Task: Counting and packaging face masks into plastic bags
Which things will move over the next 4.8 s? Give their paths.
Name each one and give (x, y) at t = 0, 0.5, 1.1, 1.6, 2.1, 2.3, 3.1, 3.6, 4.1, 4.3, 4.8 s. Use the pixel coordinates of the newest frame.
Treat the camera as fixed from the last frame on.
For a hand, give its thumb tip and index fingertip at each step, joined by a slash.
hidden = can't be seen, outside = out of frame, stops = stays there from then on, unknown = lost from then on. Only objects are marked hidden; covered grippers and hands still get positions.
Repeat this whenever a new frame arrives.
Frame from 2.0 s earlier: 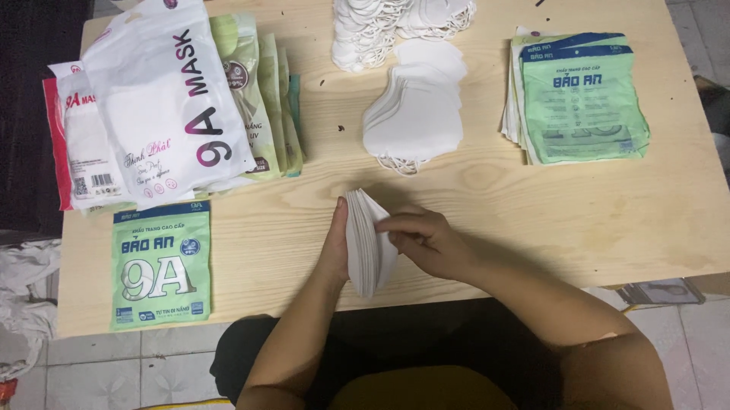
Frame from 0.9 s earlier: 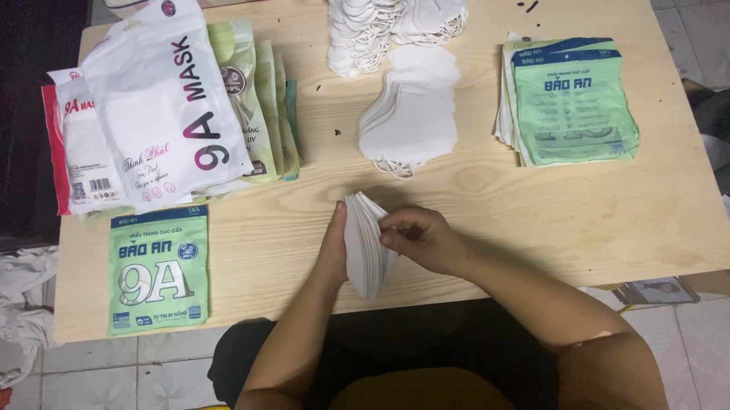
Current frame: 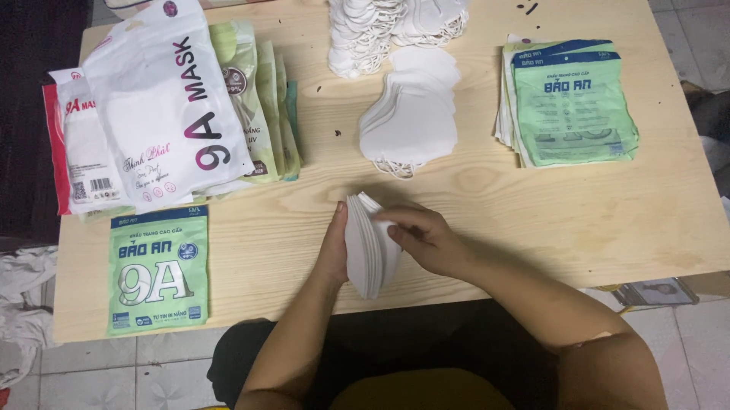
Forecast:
stack of white face masks: (370, 245) (368, 243) (369, 245) (371, 244) (372, 245) (373, 244) (373, 241) (378, 211) (377, 199) (387, 204) (371, 198)
left hand: (346, 203)/(375, 204) (344, 202)/(374, 201) (348, 202)/(373, 203) (348, 205)/(371, 207) (350, 205)/(370, 202) (348, 204)/(369, 201) (347, 202)/(366, 203) (349, 193)/(337, 186) (383, 221)/(363, 200) (378, 229)/(376, 210) (381, 223)/(360, 213)
right hand: (391, 227)/(376, 219) (384, 241)/(373, 219) (386, 234)/(373, 216) (381, 244)/(372, 221) (382, 241)/(374, 220) (386, 233)/(376, 210) (388, 231)/(376, 203) (404, 207)/(406, 176) (406, 222)/(399, 189) (406, 216)/(401, 188) (494, 146)/(497, 133)

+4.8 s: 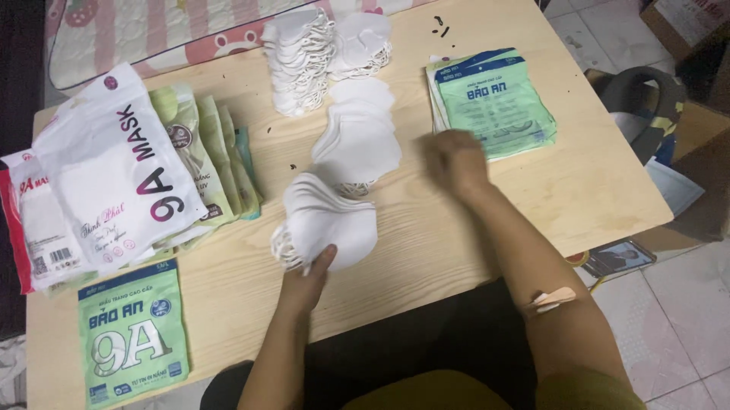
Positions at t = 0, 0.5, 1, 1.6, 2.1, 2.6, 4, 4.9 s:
stack of white face masks: (326, 223) (286, 229) (265, 228) (267, 228) (323, 221) (413, 175) (373, 233) (353, 230)
green Bao An plastic bag: (495, 108) (486, 111) (487, 154) (398, 210) (381, 202) (356, 213) (296, 247) (304, 253)
left hand: (337, 243)/(321, 239) (306, 251)/(300, 229) (289, 255)/(281, 227) (291, 255)/(283, 226) (335, 243)/(323, 227) (345, 259)/(342, 237) (347, 247)/(337, 238) (333, 247)/(325, 228)
right hand: (430, 156)/(429, 144) (463, 158)/(469, 146) (445, 166)/(445, 160) (384, 188)/(377, 162) (351, 248)/(338, 231) (425, 171)/(420, 152) (380, 212)/(375, 203) (356, 229)/(348, 200)

